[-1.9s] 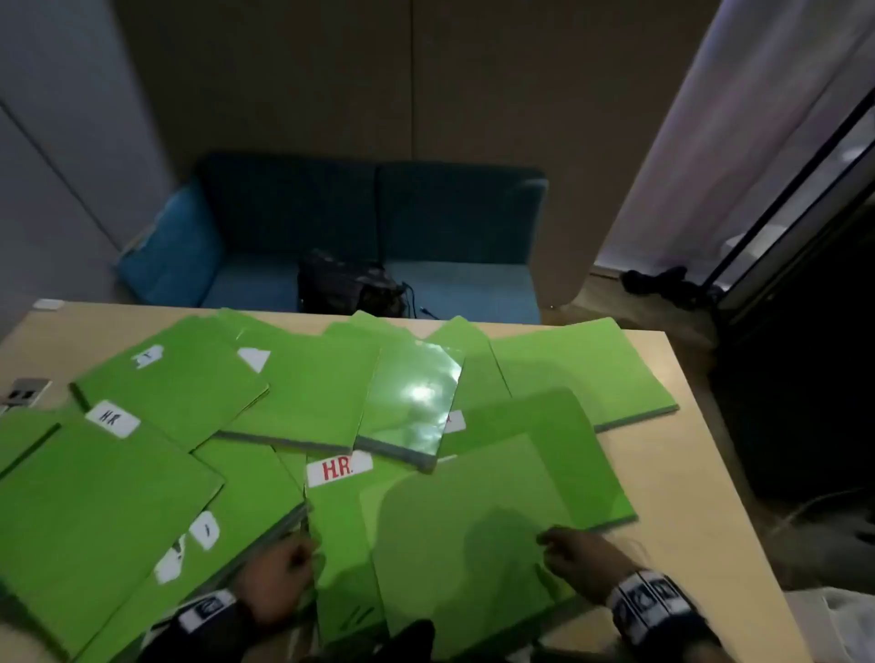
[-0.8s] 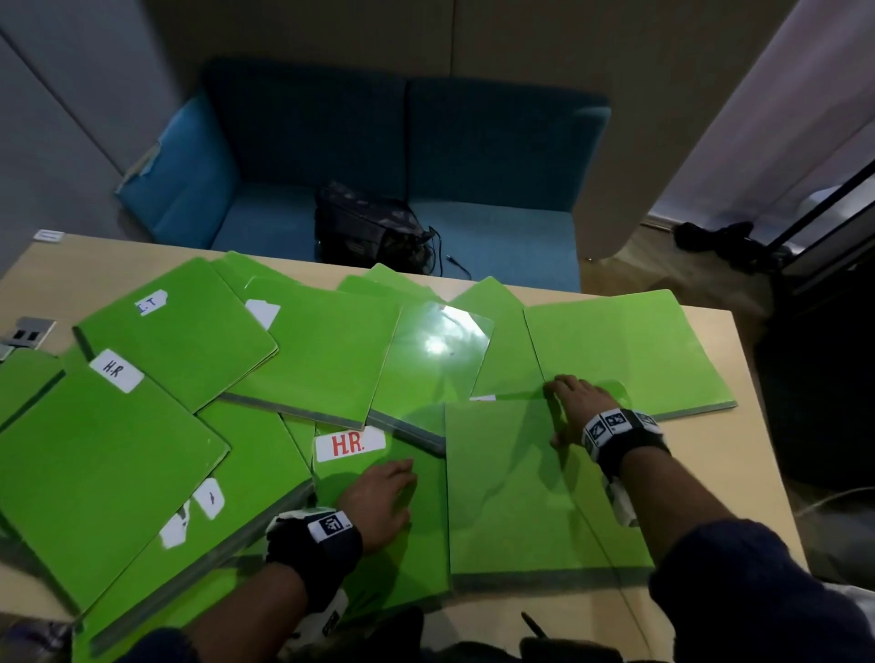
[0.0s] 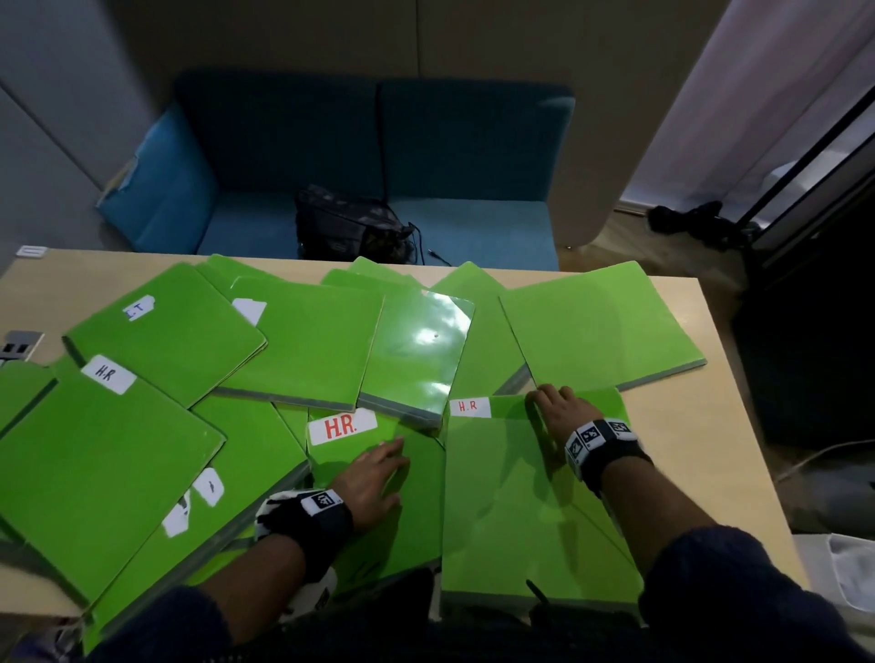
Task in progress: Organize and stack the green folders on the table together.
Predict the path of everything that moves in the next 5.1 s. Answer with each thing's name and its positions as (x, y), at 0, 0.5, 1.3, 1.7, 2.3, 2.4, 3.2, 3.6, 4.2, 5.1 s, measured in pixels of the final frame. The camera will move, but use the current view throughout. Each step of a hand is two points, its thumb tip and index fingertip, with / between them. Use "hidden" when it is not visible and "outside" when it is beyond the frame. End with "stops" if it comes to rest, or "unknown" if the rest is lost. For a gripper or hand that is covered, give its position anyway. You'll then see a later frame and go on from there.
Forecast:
pale green folder pair: (536, 506) (549, 437) (345, 374) (289, 401) (269, 423) (270, 429) (273, 438) (276, 442) (267, 438) (267, 440)
plain light green folder: (602, 328) (602, 328) (593, 341) (595, 345) (503, 369) (501, 369) (580, 435) (564, 456) (469, 387) (486, 437)
glossy light green folder: (414, 353) (414, 353) (414, 353) (414, 353) (414, 353) (414, 353) (450, 378) (439, 379) (438, 469) (433, 339)
left hand: (402, 494)/(411, 451) (425, 443)/(424, 440) (306, 407)/(285, 414) (250, 421)/(230, 435) (225, 446)/(208, 459) (225, 454)/(210, 465) (229, 468)/(211, 480) (229, 471)/(212, 483) (219, 471)/(194, 480) (223, 474)/(196, 485)
right hand: (555, 449)/(532, 390) (601, 401)/(602, 370) (484, 416)/(488, 383) (535, 429)/(541, 366) (394, 437)/(393, 402) (402, 428)/(388, 389) (477, 428)/(449, 396) (518, 433)/(501, 376) (448, 322)/(462, 297) (489, 368)/(511, 349)

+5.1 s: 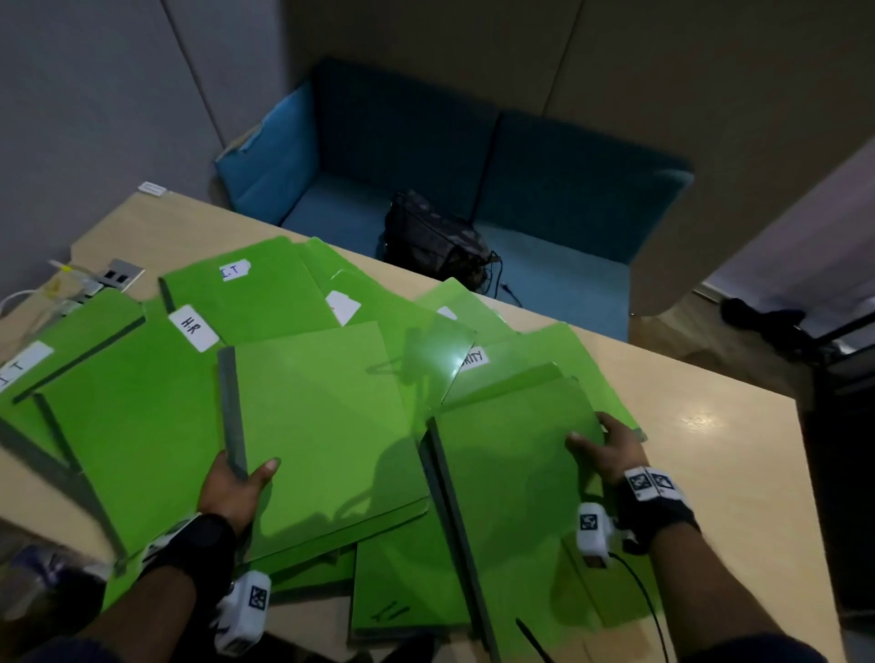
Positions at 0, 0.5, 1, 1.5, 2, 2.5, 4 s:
plain light green folder: (533, 499) (507, 360) (322, 444) (303, 455) (302, 451) (303, 449) hidden
glossy light green folder: (506, 383) (441, 282) hidden hidden hidden hidden hidden
green DOCUMENT folder: (407, 339) (407, 339) (407, 339) (402, 342) (515, 371) (533, 409) (344, 421)
left hand: (276, 461)/(247, 463) (274, 462)/(249, 462) (266, 453)/(254, 447) (252, 464)/(218, 458) (253, 468)/(234, 458) (253, 468)/(230, 458) (215, 447)/(219, 448)
right hand: (564, 434)/(587, 419) (576, 340)/(569, 335) (377, 382)/(403, 372) (427, 369)/(446, 395) (589, 378)/(598, 356) (506, 386)/(511, 327) (362, 362)/(379, 356)

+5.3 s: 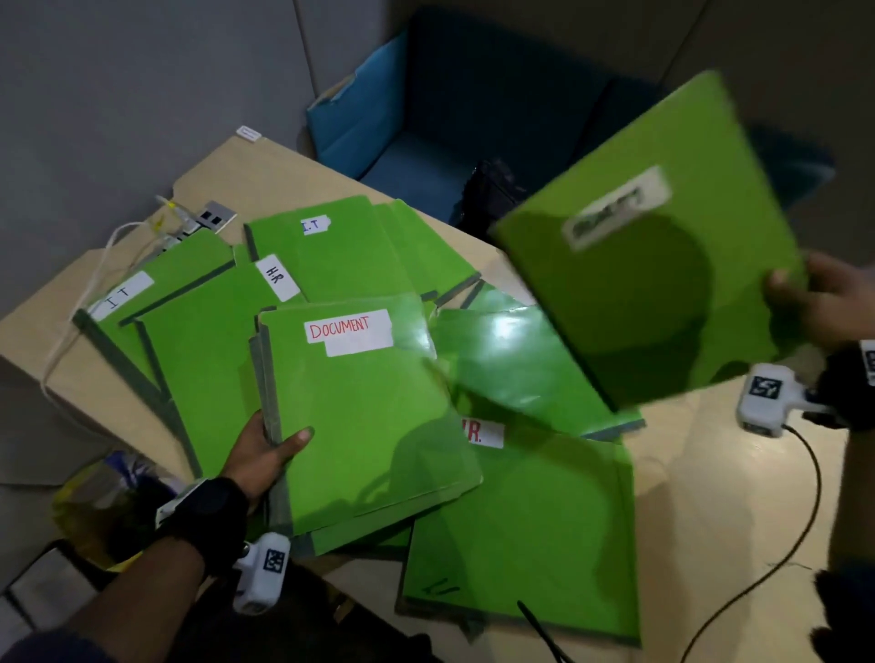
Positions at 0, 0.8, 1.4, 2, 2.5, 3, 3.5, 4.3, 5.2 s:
green DOCUMENT folder: (372, 410) (350, 414) (340, 419) hidden hidden hidden hidden hidden hidden
green SECURITY folder: (656, 253) (522, 544) (479, 429) (324, 425) (331, 426) (332, 426) (335, 430) (244, 425) hidden
plain dark green folder: (526, 362) (526, 362) (526, 369) (526, 375) (550, 452) (535, 470) (552, 480) (383, 404) (347, 437)
left hand: (314, 427)/(290, 410) (295, 442)/(270, 426) (292, 443)/(266, 423) (296, 440)/(274, 416) (298, 439)/(277, 419) (300, 440)/(276, 420) (302, 439)/(277, 420) (265, 419)/(234, 406) (289, 437)/(245, 414)
right hand: (759, 266)/(754, 270) (527, 483)/(535, 434) (555, 347)/(570, 336) (458, 377)/(458, 353) (537, 426)/(540, 385) (542, 428)/(570, 395) (566, 418)/(583, 384) (421, 356)/(443, 323) (488, 407)/(533, 380)

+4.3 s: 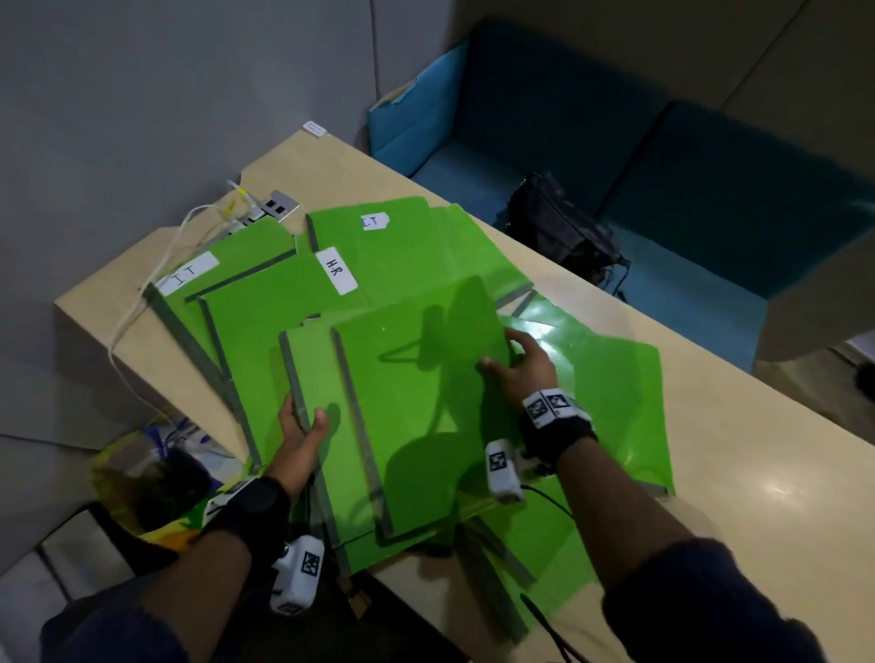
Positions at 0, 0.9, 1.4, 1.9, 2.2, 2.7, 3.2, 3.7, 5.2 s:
plain dark green folder: (431, 403) (393, 432) (393, 432) (390, 434) (389, 433) (394, 436) (392, 437) hidden hidden
green folder with black scribble: hidden (534, 460) (568, 483) (688, 531) (635, 490) (624, 520) (593, 382) (382, 444) (396, 439)
left hand: (322, 407)/(290, 390) (342, 427)/(298, 400) (347, 425)/(296, 400) (343, 426)/(304, 401) (340, 429)/(307, 404) (343, 428)/(309, 402) (350, 428)/(329, 415) (358, 427)/(326, 423) (357, 417)/(341, 414)
right hand: (479, 360)/(501, 330) (536, 417)/(580, 395) (615, 457)/(633, 450) (743, 495)/(758, 468) (656, 433)/(658, 399) (650, 495)/(687, 469) (637, 389)/(642, 384) (440, 407)/(471, 376) (622, 407)/(632, 428)

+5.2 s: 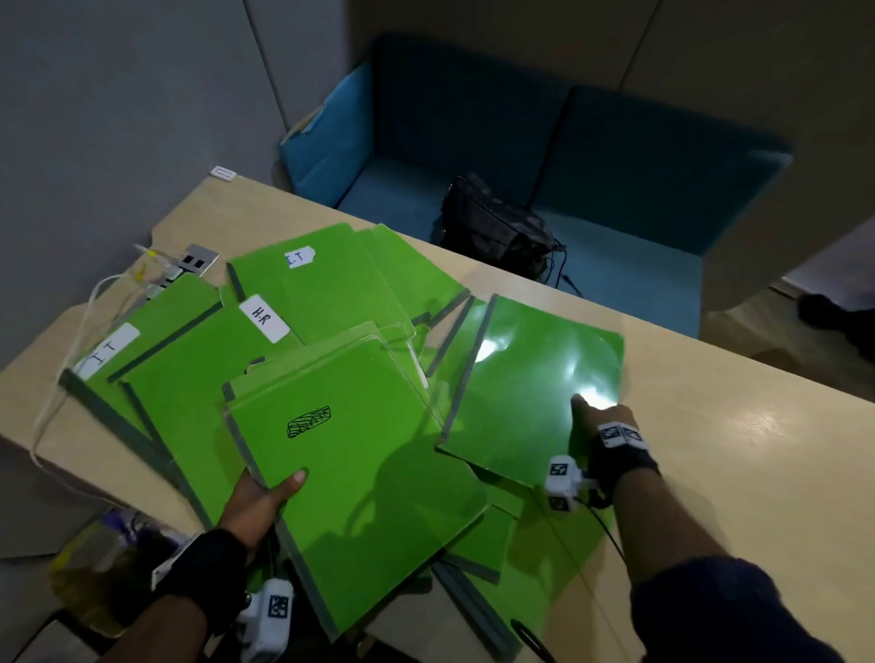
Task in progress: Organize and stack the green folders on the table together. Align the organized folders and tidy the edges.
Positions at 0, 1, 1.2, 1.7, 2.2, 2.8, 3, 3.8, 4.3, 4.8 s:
glossy dark green folder: (536, 394) (620, 329) (620, 316) (580, 523) (661, 558) (721, 568) (722, 567) (816, 558) stops
green ADMIN folder: hidden hidden hidden hidden (491, 436) (497, 499) (502, 501) (607, 512) (666, 569) (609, 546)
left hand: (308, 466)/(294, 465) (312, 470)/(290, 457) (319, 459)/(291, 440) (460, 482)/(429, 442) (579, 524)/(525, 458) (489, 624)/(528, 524) (468, 608)/(549, 553) (597, 594)/(695, 555) outside (545, 496)/(521, 505)
right hand: (574, 396)/(589, 413) (662, 325)/(665, 321) (672, 326)/(669, 321) (595, 453)/(603, 413) (666, 528)/(666, 510) (763, 567)/(767, 564) (761, 563)/(763, 565) (796, 596)/(801, 607) (857, 612)/(802, 612) (769, 602)/(766, 602)

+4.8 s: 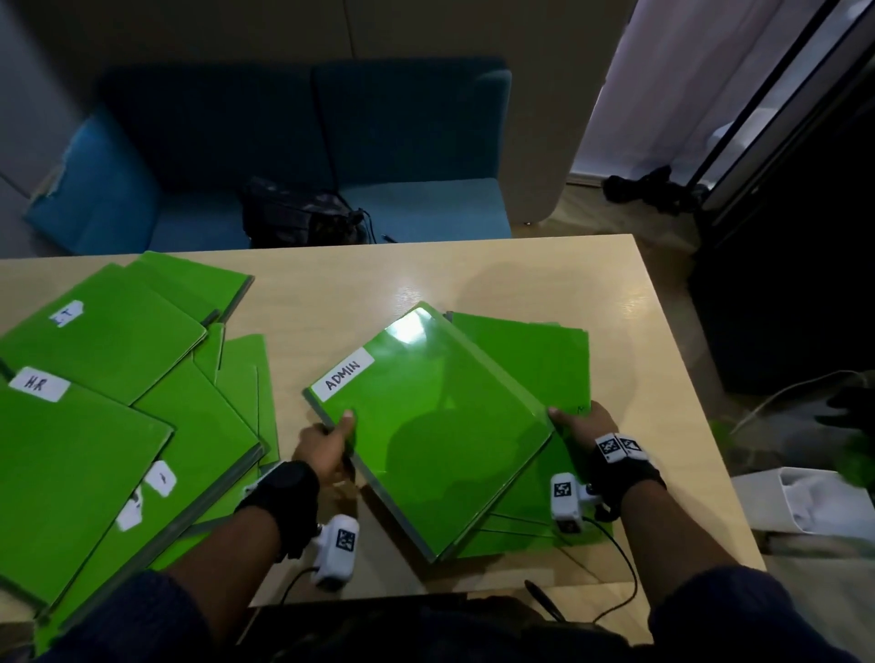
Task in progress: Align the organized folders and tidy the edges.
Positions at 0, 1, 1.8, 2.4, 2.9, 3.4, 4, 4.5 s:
green ADMIN folder: (431, 431) (448, 411) (317, 381) (310, 379) (309, 384) (310, 384) hidden hidden
green folder with black HR label: (57, 478) (57, 478) (78, 472) (59, 371) (121, 363) (100, 273) (310, 395) (335, 402)
green folder with torn IT label: (103, 332) (103, 332) (103, 332) (103, 332) (93, 241) (80, 128) hidden hidden
green folder with grey spine: (198, 284) (198, 284) (198, 284) (198, 284) (198, 284) (198, 284) (198, 284) (132, 335)
left hand: (352, 415)/(345, 433) (356, 387)/(336, 361) (44, 523)/outside (11, 419)/outside (82, 398)/(47, 417) (54, 341)/(13, 329) (237, 422)/(207, 383) (137, 396)/(105, 362)
right hand: (547, 409)/(559, 413) (503, 389)/(506, 383) (357, 346)/(370, 350) (351, 339)/(364, 346) (353, 342)/(366, 345) (352, 342)/(364, 346) (339, 341)/(365, 361) (357, 360)/(375, 362)

